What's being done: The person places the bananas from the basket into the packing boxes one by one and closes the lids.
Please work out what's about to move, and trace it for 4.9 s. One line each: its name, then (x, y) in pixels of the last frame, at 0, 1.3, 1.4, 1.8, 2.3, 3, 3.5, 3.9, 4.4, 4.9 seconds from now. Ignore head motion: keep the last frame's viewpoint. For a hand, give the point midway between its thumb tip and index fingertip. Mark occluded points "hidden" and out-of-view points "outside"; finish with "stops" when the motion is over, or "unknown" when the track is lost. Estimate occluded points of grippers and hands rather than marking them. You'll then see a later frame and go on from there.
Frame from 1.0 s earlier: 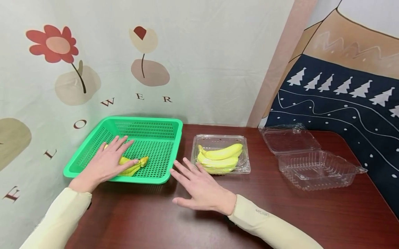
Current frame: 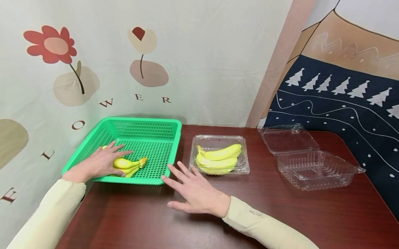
bunch of yellow bananas: (123, 164) (125, 159) (125, 158) (126, 156) (132, 153) (147, 149) (169, 146) (188, 142) (209, 142) (215, 143)
left hand: (124, 165) (123, 160) (122, 159) (121, 156) (126, 154) (141, 150) (161, 147) (180, 144) (198, 143) (206, 145)

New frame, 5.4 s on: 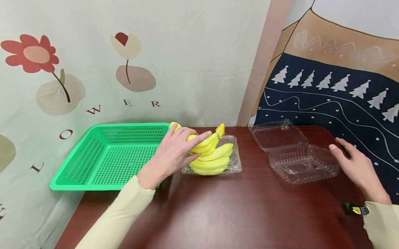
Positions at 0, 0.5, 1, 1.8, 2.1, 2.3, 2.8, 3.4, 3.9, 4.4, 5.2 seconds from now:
bunch of yellow bananas: (200, 144) (200, 144) (202, 145) (234, 154) (252, 158) (264, 161) (281, 168) (288, 172) (285, 172) stops
clear plastic clamshell box: (300, 160) (295, 160) (284, 163) (280, 164) (281, 165) stops
left hand: (198, 146) (198, 146) (201, 148) (233, 156) (250, 159) (262, 162) (282, 169) (294, 174) (295, 177) (296, 173) (294, 173)
right hand: (331, 142) (321, 156) (310, 163) (305, 164) stops

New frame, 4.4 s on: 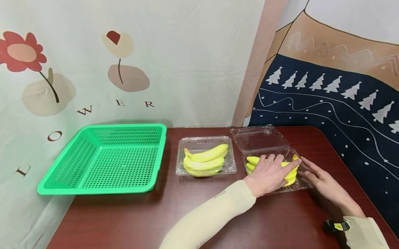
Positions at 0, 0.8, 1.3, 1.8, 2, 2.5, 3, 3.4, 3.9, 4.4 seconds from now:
left hand: (290, 174) (288, 173) (280, 165) (265, 156) (259, 153) (251, 148) (244, 146) stops
right hand: (298, 164) (298, 164) (297, 164) (300, 158) (299, 151) (288, 144) (284, 142) (283, 140) (283, 139) (289, 136)

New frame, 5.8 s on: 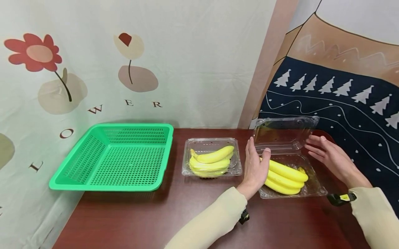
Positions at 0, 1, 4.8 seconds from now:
left hand: (255, 142) (254, 145) (260, 179)
right hand: (309, 137) (316, 143) unknown

